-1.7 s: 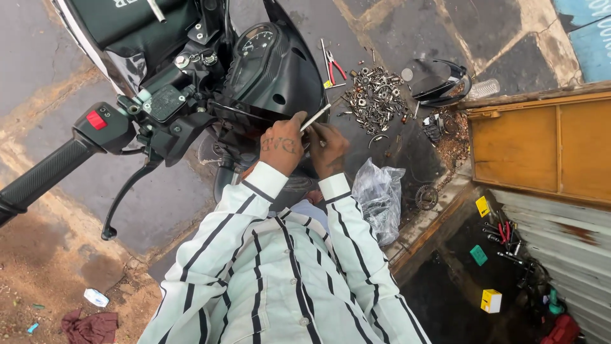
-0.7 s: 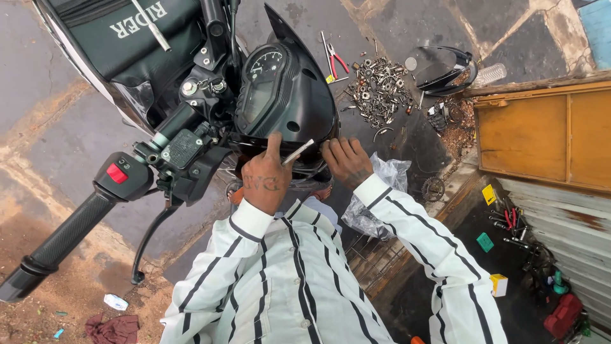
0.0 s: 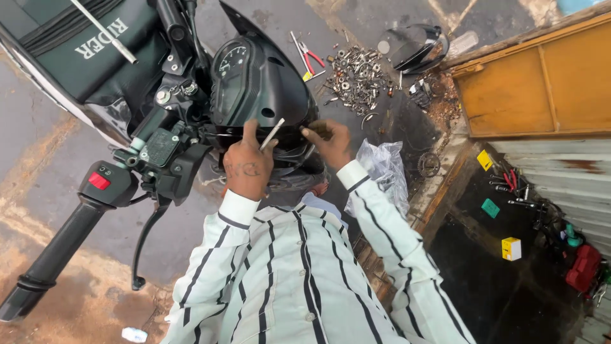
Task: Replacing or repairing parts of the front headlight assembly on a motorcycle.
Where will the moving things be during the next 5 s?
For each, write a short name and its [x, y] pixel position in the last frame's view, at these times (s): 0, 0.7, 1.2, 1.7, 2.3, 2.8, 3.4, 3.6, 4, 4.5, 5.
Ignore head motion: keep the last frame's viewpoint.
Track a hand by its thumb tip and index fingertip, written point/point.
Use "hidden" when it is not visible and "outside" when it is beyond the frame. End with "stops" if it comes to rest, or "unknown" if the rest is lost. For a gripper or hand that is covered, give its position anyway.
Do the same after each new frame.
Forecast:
orange-handled screwdriver: [260, 150] [259, 147] [259, 149] [263, 147] [274, 145] [285, 130] [264, 133] [271, 125] [266, 124] [267, 123] [314, 182]
black motorcycle headlight assembly: [267, 96] [272, 100] [274, 91] [276, 76] [278, 92] [274, 86] [288, 76] [292, 76] [292, 94] [289, 93] [280, 97]
left hand: [274, 142]/[256, 124] [275, 143]/[257, 123] [276, 142]/[260, 125] [275, 139]/[264, 117] [286, 140]/[273, 118] [295, 128]/[279, 118] [293, 129]/[261, 122] [297, 125]/[268, 115] [291, 127]/[266, 120] [291, 127]/[265, 120] [286, 146]/[315, 135]
right hand: [306, 131]/[309, 132] [314, 143]/[306, 128] [313, 138]/[306, 125] [307, 124]/[311, 124] [308, 131]/[314, 109] [296, 125]/[309, 100] [305, 121]/[320, 101] [304, 116]/[317, 97] [300, 123]/[314, 94] [301, 121]/[313, 102] [339, 148]/[338, 139]

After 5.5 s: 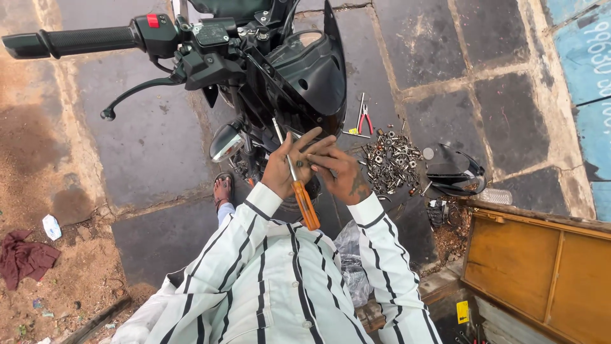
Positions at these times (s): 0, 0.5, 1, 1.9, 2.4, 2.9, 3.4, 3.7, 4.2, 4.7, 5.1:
orange-handled screwdriver: [295, 179] [280, 170] [117, 81] [192, 111] [249, 158] [263, 196] [262, 175] [247, 179] [249, 176] [243, 176] [238, 178]
black motorcycle headlight assembly: [307, 84] [307, 84] [288, 76] [253, 97] [237, 99] stops
left hand: [286, 130]/[320, 129] [265, 132]/[287, 144] [80, 39]/[98, 66] [215, 103]/[186, 67] [264, 132]/[261, 142] [248, 163]/[260, 177] [254, 140]/[258, 151] [252, 141]/[255, 153] [255, 139]/[257, 150] [250, 141]/[252, 152] [250, 140]/[250, 151]
right hand: [314, 168]/[309, 155] [354, 112]/[352, 111] [331, 97]/[339, 95] [302, 135]/[302, 136] [279, 162]/[277, 158] [269, 215]/[276, 181] [259, 198]/[267, 179] [243, 190]/[257, 180] [253, 188]/[242, 180] [228, 191]/[244, 183] [229, 193]/[250, 186]

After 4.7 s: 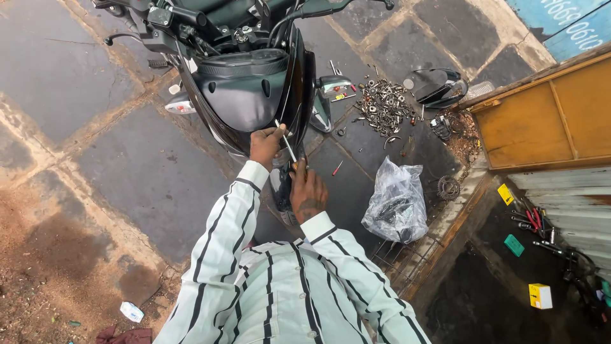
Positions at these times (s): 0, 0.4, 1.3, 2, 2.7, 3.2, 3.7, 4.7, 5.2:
orange-handled screwdriver: [293, 159] [292, 161] [294, 152] [307, 143] [316, 109] [286, 158] [298, 168] [286, 160] [282, 164]
left hand: [284, 126]/[289, 136] [283, 126]/[287, 136] [282, 127]/[286, 136] [289, 121]/[295, 122] [291, 112]/[298, 116] [285, 125]/[297, 129] [297, 136]/[299, 144] [293, 137]/[294, 148] [285, 137]/[289, 145]
right hand: [290, 177]/[299, 162] [294, 175]/[308, 161] [298, 169]/[307, 157] [316, 150]/[320, 163] [324, 114]/[322, 103] [277, 188]/[283, 161] [298, 186]/[297, 176] [282, 177]/[295, 162] [273, 179]/[292, 167]

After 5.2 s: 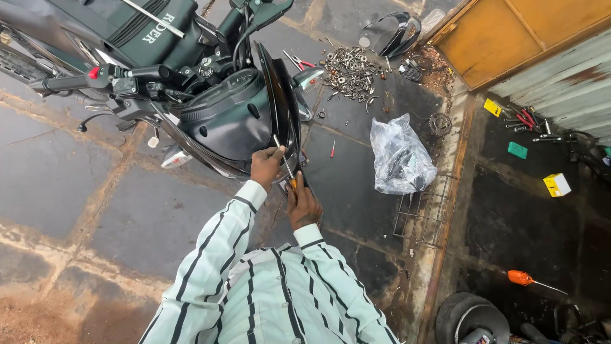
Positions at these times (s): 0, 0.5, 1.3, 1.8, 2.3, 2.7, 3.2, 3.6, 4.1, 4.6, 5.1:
orange-handled screwdriver: [290, 174] [289, 174] [291, 175] [303, 162] [324, 170] [309, 182] [294, 190] [275, 196] [274, 194] [274, 190] [274, 187]
left hand: [282, 148]/[288, 153] [281, 146]/[287, 151] [281, 145]/[286, 152] [281, 142]/[287, 151] [293, 147]/[301, 152] [286, 146]/[292, 155] [284, 150]/[288, 159] [282, 153]/[285, 164] [281, 152]/[284, 168] [274, 153]/[277, 165] [277, 149]/[280, 161]
right hand: [288, 190]/[300, 173] [289, 191]/[299, 178] [288, 188]/[295, 173] [309, 178]/[316, 164] [333, 183]/[342, 177] [319, 197]/[322, 183] [302, 199]/[294, 193] [278, 204]/[275, 194] [275, 204]/[272, 195] [274, 201]/[274, 189] [279, 197]/[273, 190]

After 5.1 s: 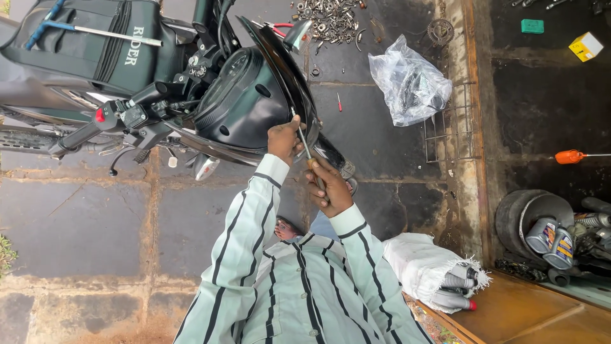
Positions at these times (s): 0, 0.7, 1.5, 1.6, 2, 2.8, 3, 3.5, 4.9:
orange-handled screwdriver: [308, 155] [309, 156] [306, 150] [311, 161] [311, 161] [313, 157] [312, 155] [314, 156] [330, 143]
left hand: [297, 116]/[304, 127] [298, 117]/[305, 127] [298, 118]/[307, 127] [301, 120]/[309, 130] [302, 123]/[308, 133] [303, 119]/[309, 130] [303, 119]/[310, 129] [304, 120]/[310, 129] [302, 107]/[310, 110]
right hand: [318, 163]/[309, 157] [312, 167]/[308, 149] [306, 172]/[312, 150] [309, 175]/[313, 151] [311, 175]/[312, 155] [314, 171]/[311, 152] [311, 172]/[311, 153] [315, 174]/[318, 152] [342, 153]/[331, 142]

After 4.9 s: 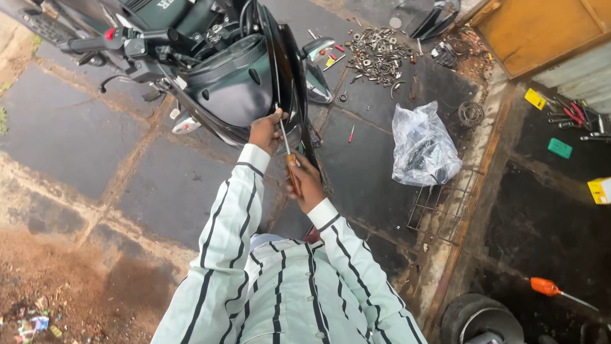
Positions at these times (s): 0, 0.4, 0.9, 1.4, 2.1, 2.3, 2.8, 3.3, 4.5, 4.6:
orange-handled screwdriver: [288, 153] [294, 149] [291, 146] [297, 151] [298, 151] [298, 153] [299, 146] [303, 147] [300, 151] [299, 151]
left hand: [278, 110]/[285, 117] [274, 106]/[291, 113] [268, 108]/[292, 112] [268, 109]/[293, 114] [270, 111]/[293, 112] [271, 111]/[290, 113] [262, 109]/[289, 110] [264, 111]/[289, 111] [272, 112]/[289, 115] [272, 112]/[287, 115]
right hand: [291, 163]/[288, 151] [293, 162]/[290, 155] [295, 156]/[287, 152] [301, 153]/[297, 160] [301, 156]/[296, 160] [297, 160]/[291, 154] [305, 154]/[297, 152] [312, 151]/[303, 151] [301, 161]/[295, 157] [302, 164]/[299, 152]

